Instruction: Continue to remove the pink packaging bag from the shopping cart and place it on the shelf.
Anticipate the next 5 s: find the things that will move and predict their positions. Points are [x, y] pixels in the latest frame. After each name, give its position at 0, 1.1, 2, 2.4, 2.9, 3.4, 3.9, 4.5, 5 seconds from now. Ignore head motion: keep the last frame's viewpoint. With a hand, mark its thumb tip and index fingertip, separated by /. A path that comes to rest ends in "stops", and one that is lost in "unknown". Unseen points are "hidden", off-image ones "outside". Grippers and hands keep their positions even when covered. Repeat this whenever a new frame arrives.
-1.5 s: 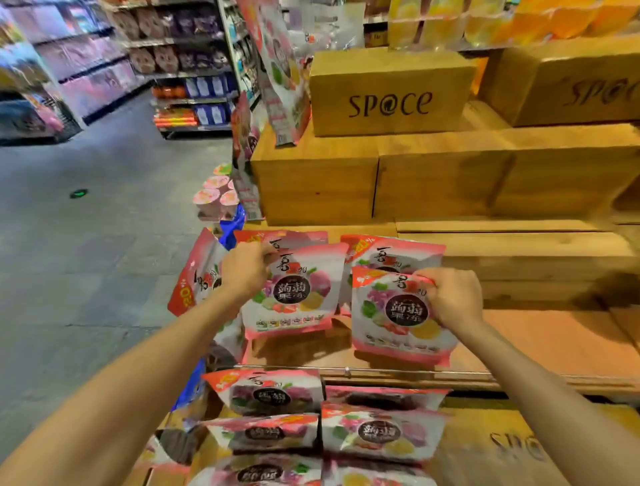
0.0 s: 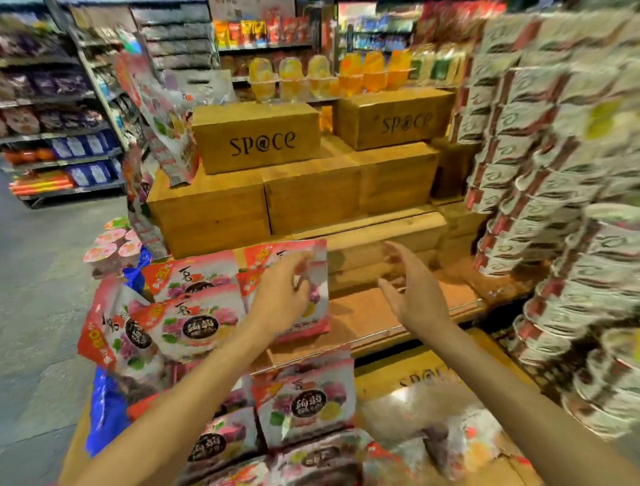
pink fruit jelly bag: hidden hidden outside outside outside outside outside [377, 345] [227, 296]
pink fruit jelly bag: hidden hidden outside outside hidden hidden outside [511, 341] [351, 268]

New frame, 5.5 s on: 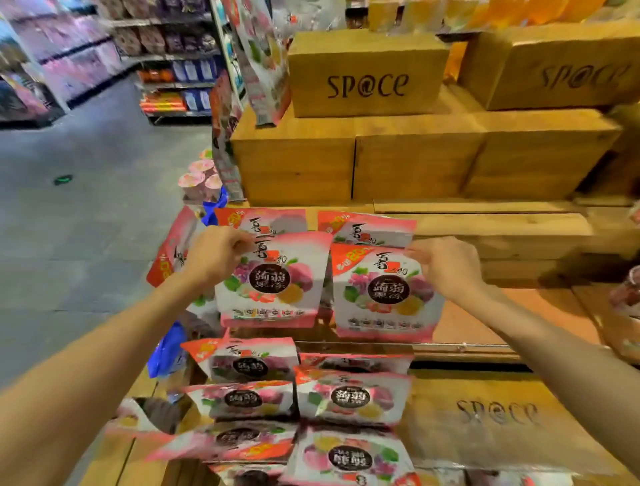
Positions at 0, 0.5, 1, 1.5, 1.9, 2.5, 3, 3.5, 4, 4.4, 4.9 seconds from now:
pink fruit jelly bag: [271, 280] [261, 297] [255, 295] stops
pink fruit jelly bag: [387, 290] [358, 298] [352, 297] stops
left hand: [250, 247]/[254, 241] [236, 267]/[239, 268] [261, 263]/[282, 243] [607, 414]/outside unknown
right hand: [410, 256]/[405, 254] [393, 278]/[385, 279] [388, 275]/[382, 253] outside unknown

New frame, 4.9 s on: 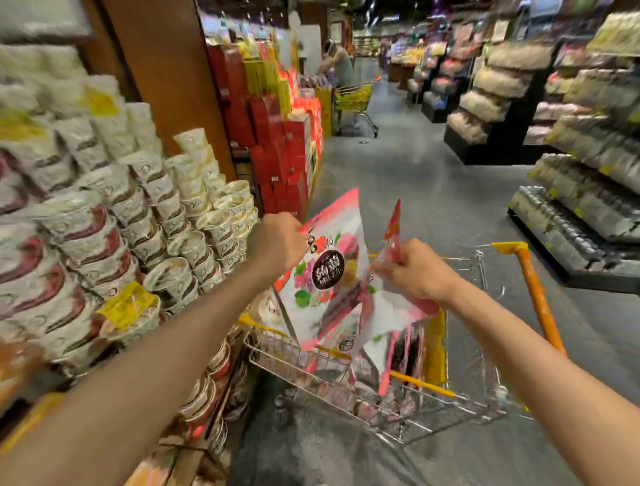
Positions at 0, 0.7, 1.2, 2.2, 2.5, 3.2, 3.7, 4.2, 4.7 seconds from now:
pink fruit jelly bag: [324, 271] outside hidden hidden hidden hidden hidden hidden hidden
pink fruit jelly bag: [385, 296] outside hidden hidden outside hidden hidden hidden hidden
left hand: [302, 234]/[296, 247] outside unknown
right hand: [382, 269]/[402, 277] outside unknown

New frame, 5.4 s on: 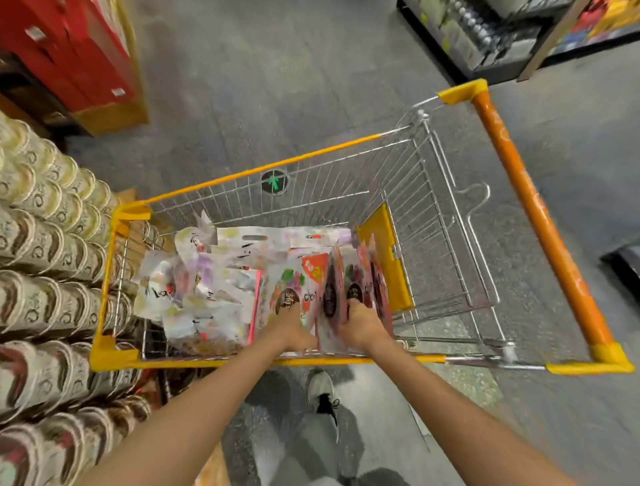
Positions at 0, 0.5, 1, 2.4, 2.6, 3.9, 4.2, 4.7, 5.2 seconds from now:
pink fruit jelly bag: [290, 299] [281, 297] [259, 288] hidden hidden hidden hidden hidden hidden
left hand: [317, 341]/[301, 311] [286, 320]/[285, 326] [217, 288]/[214, 301] unknown
right hand: [331, 320]/[342, 315] [353, 320]/[351, 328] [334, 288]/[353, 307] unknown

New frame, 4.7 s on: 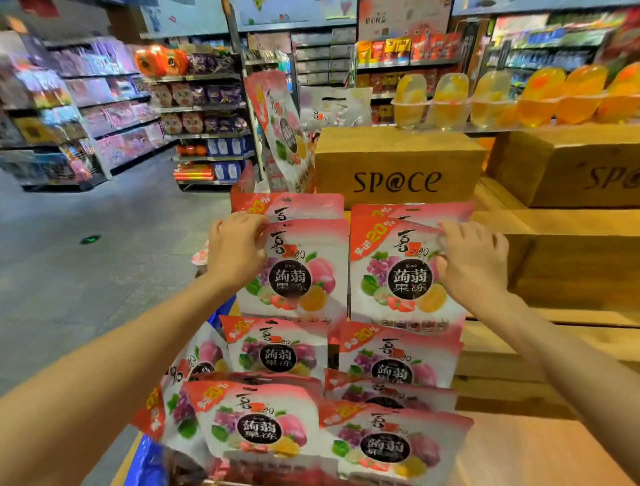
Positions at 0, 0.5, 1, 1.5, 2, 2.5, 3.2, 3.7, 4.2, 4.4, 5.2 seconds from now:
left hand: [262, 233]/[267, 220] [270, 258]/[279, 223] [478, 396]/[512, 338] unknown
right hand: [442, 259]/[444, 232] [424, 273]/[428, 221] outside unknown

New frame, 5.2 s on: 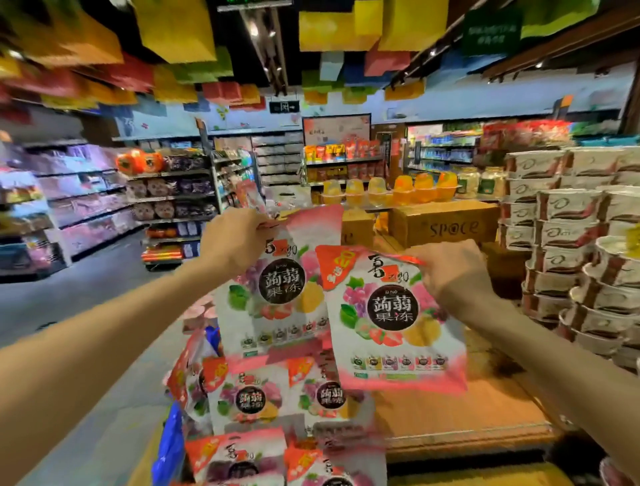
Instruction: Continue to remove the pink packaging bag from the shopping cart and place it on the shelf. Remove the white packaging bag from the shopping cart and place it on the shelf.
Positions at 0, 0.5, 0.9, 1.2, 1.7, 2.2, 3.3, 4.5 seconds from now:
pink fruit jelly bag: [281, 282] [270, 205] [286, 173] [289, 197] [292, 219] [295, 223] [308, 213] hidden
pink fruit jelly bag: [392, 309] [351, 218] [352, 183] [352, 204] [362, 223] [357, 220] [362, 210] hidden
left hand: [273, 222]/[272, 229] [262, 158]/[261, 162] [268, 144]/[272, 138] [271, 177]/[276, 168] [285, 190]/[286, 193] [287, 196]/[290, 196] [314, 212]/[317, 188] unknown
right hand: [416, 255]/[405, 265] [380, 184]/[364, 184] [379, 158]/[366, 161] [371, 182]/[359, 181] [376, 207]/[368, 200] [373, 203]/[368, 206] [379, 210]/[379, 181] unknown

